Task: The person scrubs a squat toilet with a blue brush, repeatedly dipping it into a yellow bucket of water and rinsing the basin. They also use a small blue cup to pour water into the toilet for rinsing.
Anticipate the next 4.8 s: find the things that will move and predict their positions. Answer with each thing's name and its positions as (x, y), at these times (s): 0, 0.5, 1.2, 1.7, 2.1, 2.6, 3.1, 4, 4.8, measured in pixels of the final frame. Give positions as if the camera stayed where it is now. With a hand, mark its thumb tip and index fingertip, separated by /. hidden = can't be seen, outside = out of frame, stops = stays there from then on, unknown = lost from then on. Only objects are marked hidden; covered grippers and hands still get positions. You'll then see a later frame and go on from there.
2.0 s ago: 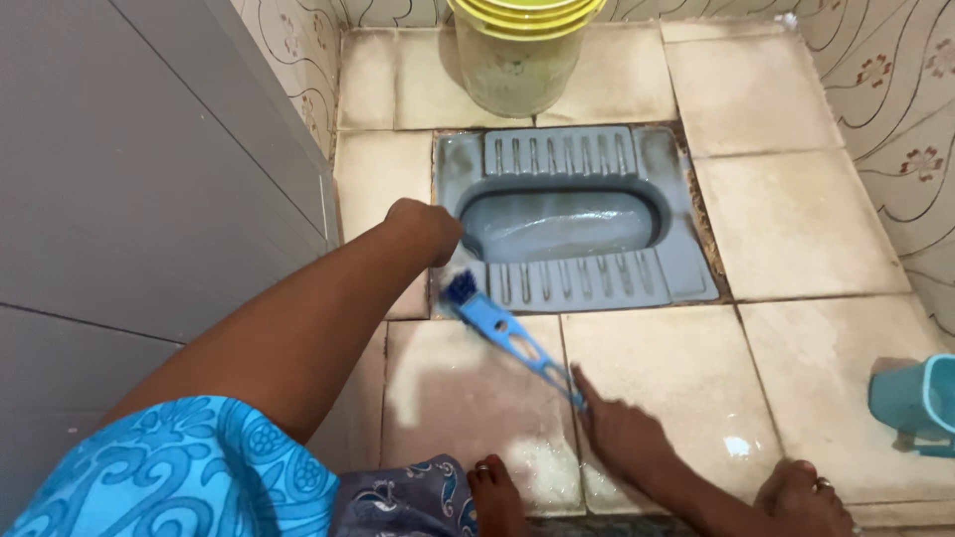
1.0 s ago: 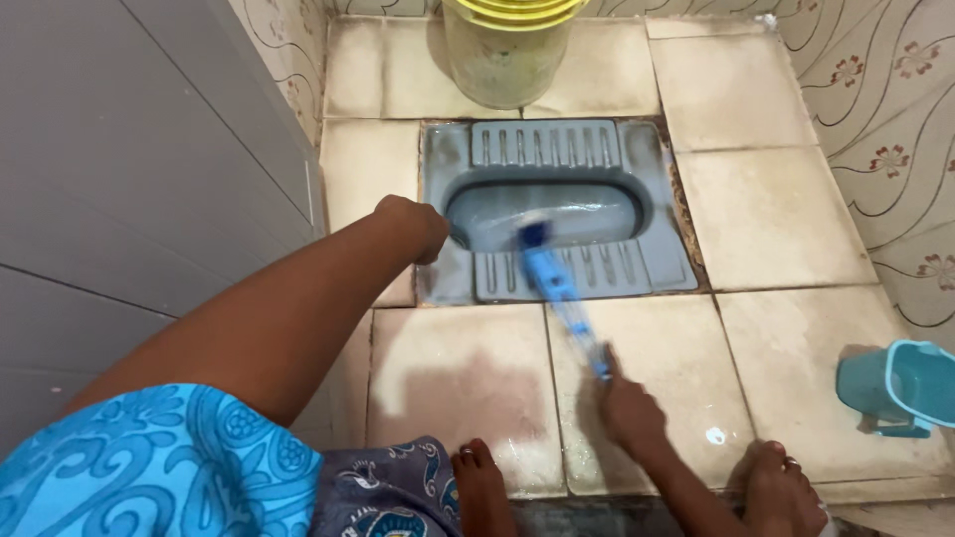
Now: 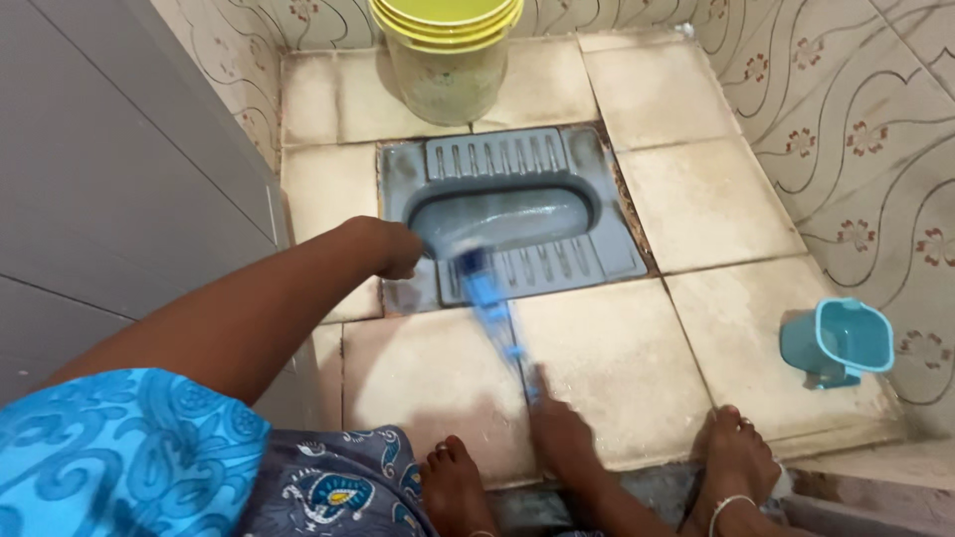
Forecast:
blue toilet brush: (504, 336) (645, 304) (673, 288) (631, 217) (615, 196) (429, 220) (435, 266) (400, 283) (384, 207)
left hand: (405, 275)/(397, 270) (408, 278)/(398, 276) (401, 275)/(394, 267) (379, 274)/(379, 270) (371, 271)/(368, 267) (342, 257)/(343, 250) (291, 227)/(298, 206) (296, 217)/(299, 199) (311, 220)/(316, 205)
right hand: (565, 393)/(571, 347) (644, 355)/(664, 327) (679, 320)/(705, 303) (637, 254)/(639, 261) (613, 229)/(631, 218) (443, 249)/(450, 237) (480, 319)/(482, 298) (454, 318)/(446, 291) (422, 246)/(420, 217)

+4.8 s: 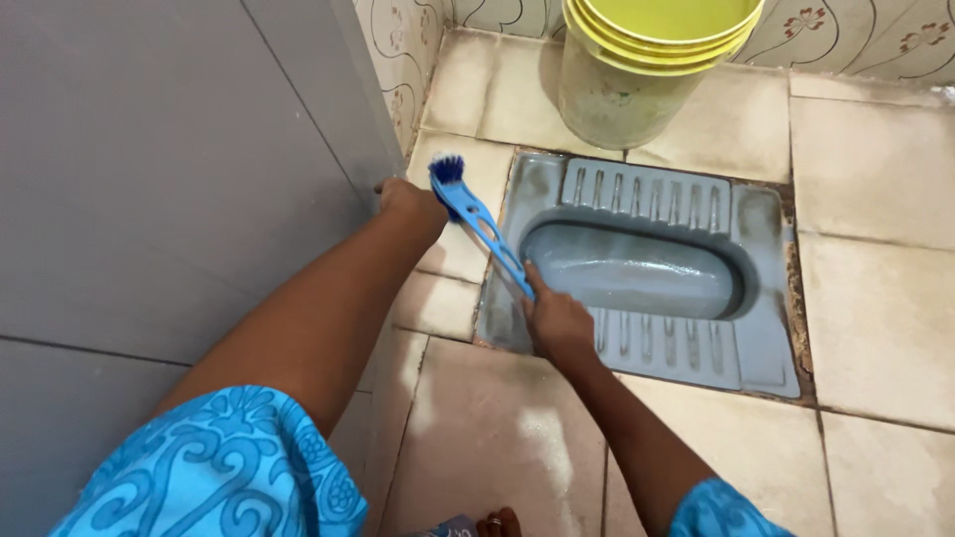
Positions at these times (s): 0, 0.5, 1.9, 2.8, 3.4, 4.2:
blue toilet brush: (498, 243) (771, 251) (835, 353) (802, 481) (799, 478) (870, 520)
left hand: (415, 241)/(425, 221) (430, 242)/(435, 230) (461, 284)/(461, 279) (801, 469)/(790, 436) (784, 529)/(751, 520) outside
right hand: (528, 303)/(535, 266) (767, 298)/(790, 282) (827, 416)/(862, 390) outside/(813, 532) outside/(823, 514) outside

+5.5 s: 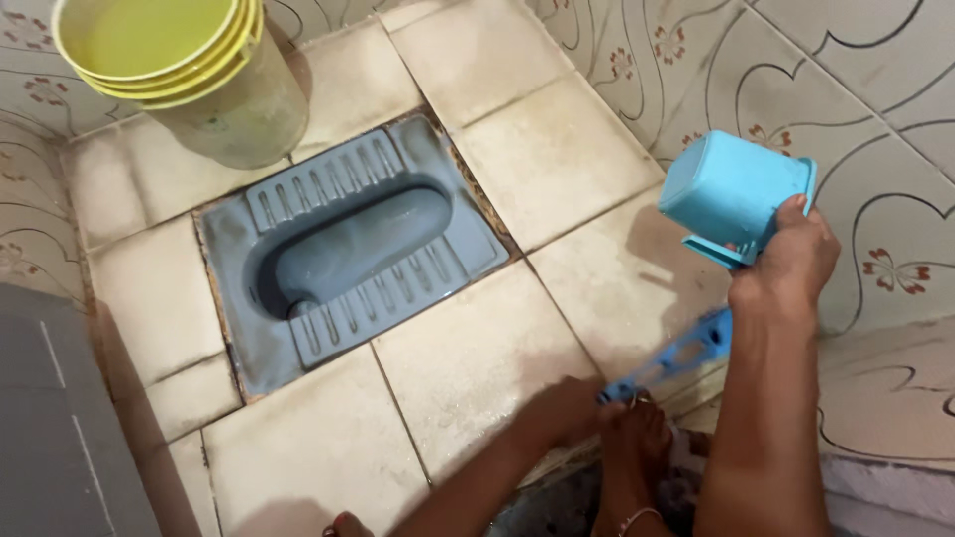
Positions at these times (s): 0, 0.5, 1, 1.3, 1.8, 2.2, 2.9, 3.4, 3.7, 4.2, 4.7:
blue toilet brush: (671, 361) (558, 300) (569, 340) (495, 298) (470, 345) (507, 346) (478, 275) (484, 309) (399, 304) (415, 248) (348, 254)
small light-blue plastic cup: (736, 195) (776, 194) (719, 253) (724, 277) (717, 288) stops
left hand: (625, 402)/(608, 389) (541, 344)/(523, 358) (539, 383)/(517, 395) (490, 348)/(480, 369) (484, 377)/(478, 394) (496, 428)/(486, 421) (164, 343)/(168, 326) (259, 442)/(248, 419) (257, 444)/(243, 429) (216, 413)/(211, 400) (220, 370)/(207, 366)
right hand: (805, 196)/(783, 191) (816, 212)/(805, 205) (692, 290)/(702, 279) (663, 306)/(684, 272) (479, 367)/(474, 381) (514, 391)/(526, 383) (483, 322)/(503, 267) (493, 355)/(515, 327) (422, 345)/(437, 317) (456, 277)/(458, 246) (376, 279)/(384, 276)

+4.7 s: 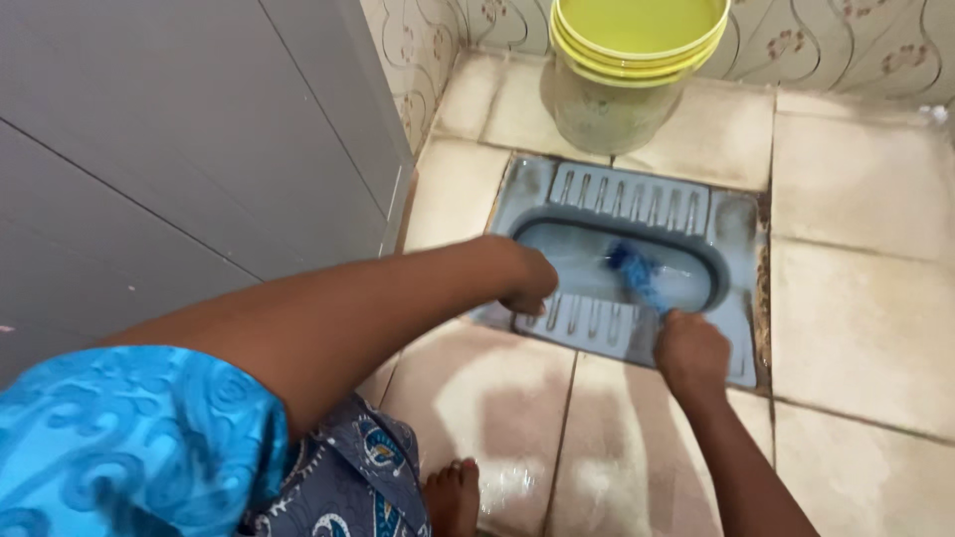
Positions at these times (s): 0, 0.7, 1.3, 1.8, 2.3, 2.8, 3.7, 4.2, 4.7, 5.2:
blue toilet brush: (654, 295) (767, 349) (909, 356) (858, 367) (825, 334) (698, 269) (883, 351) (786, 309) (898, 377) (765, 345)
left hand: (535, 320)/(520, 306) (537, 264)/(524, 249) (561, 281)/(558, 258) (551, 257)/(543, 237) (568, 256)/(554, 239) (558, 267)/(544, 255) (557, 272)/(546, 260) (556, 272)/(543, 261) (565, 270)/(551, 255) (566, 283)/(555, 267)
right hand: (664, 334)/(666, 334) (799, 405)/(821, 401) (886, 425)/(889, 430) (820, 402)/(824, 401) (775, 355)/(794, 356) (695, 323)/(710, 302) (832, 373)/(848, 377) (770, 355)/(787, 352) (841, 406)/(856, 413) (741, 390)/(758, 387)

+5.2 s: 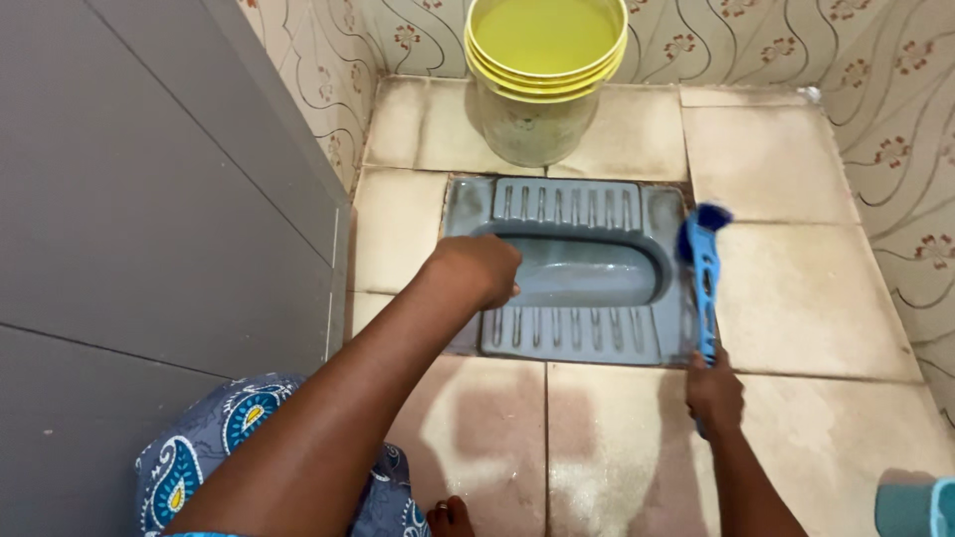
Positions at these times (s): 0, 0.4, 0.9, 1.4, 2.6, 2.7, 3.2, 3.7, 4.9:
blue toilet brush: (706, 310) (739, 330) (742, 375) (722, 407) (721, 374) (724, 360) (790, 362) (752, 307) (523, 277)
left hand: (515, 292)/(502, 277) (534, 305)/(526, 284) (545, 321)/(541, 293) (543, 331)/(538, 305) (544, 309)/(530, 291) (540, 315)/(524, 297) (536, 317)/(523, 297) (532, 312)/(522, 295) (430, 219)/(423, 198)
right hand: (693, 356)/(707, 349) (732, 388)/(742, 386) (705, 420)/(713, 425) (680, 451)/(695, 457) (698, 420)/(712, 427) (707, 409)/(716, 418) (747, 389)/(754, 400) (749, 351)/(754, 368) (524, 309)/(541, 287)

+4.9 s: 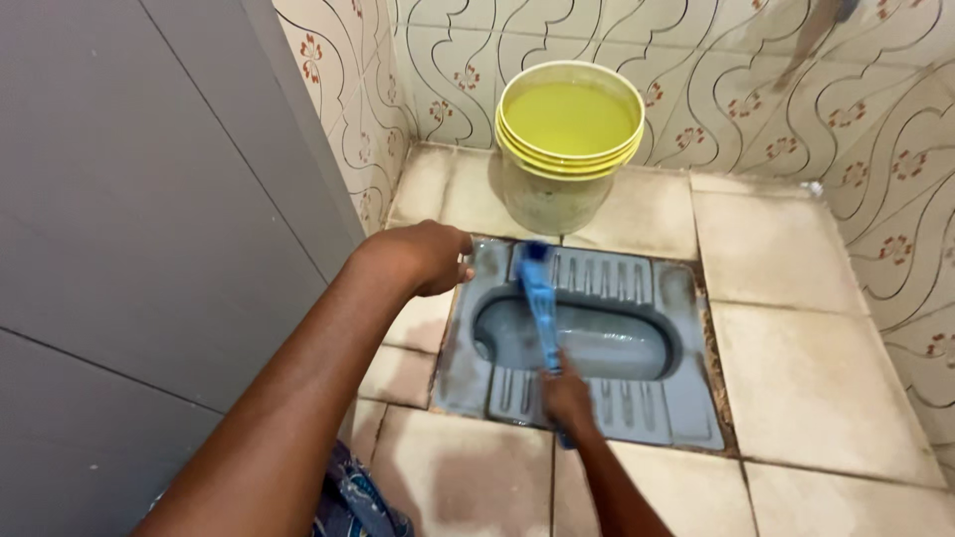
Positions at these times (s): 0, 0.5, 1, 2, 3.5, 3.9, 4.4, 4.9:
blue toilet brush: (546, 336) (497, 417) (504, 405) (628, 329) (589, 299) (657, 288) (578, 336) (663, 274)
left hand: (469, 279)/(462, 258) (473, 282)/(461, 265) (486, 286)/(480, 265) (540, 311)/(532, 292) (494, 460)/(484, 420) (496, 458)/(491, 418) (487, 351)/(484, 335) (519, 342)/(516, 330)
right hand: (546, 368)/(563, 347) (504, 401)/(520, 373) (543, 481)/(549, 436) (661, 354)/(647, 334) (631, 304)/(597, 291) (699, 304)/(664, 283) (610, 333)/(605, 329) (697, 276)/(699, 277)

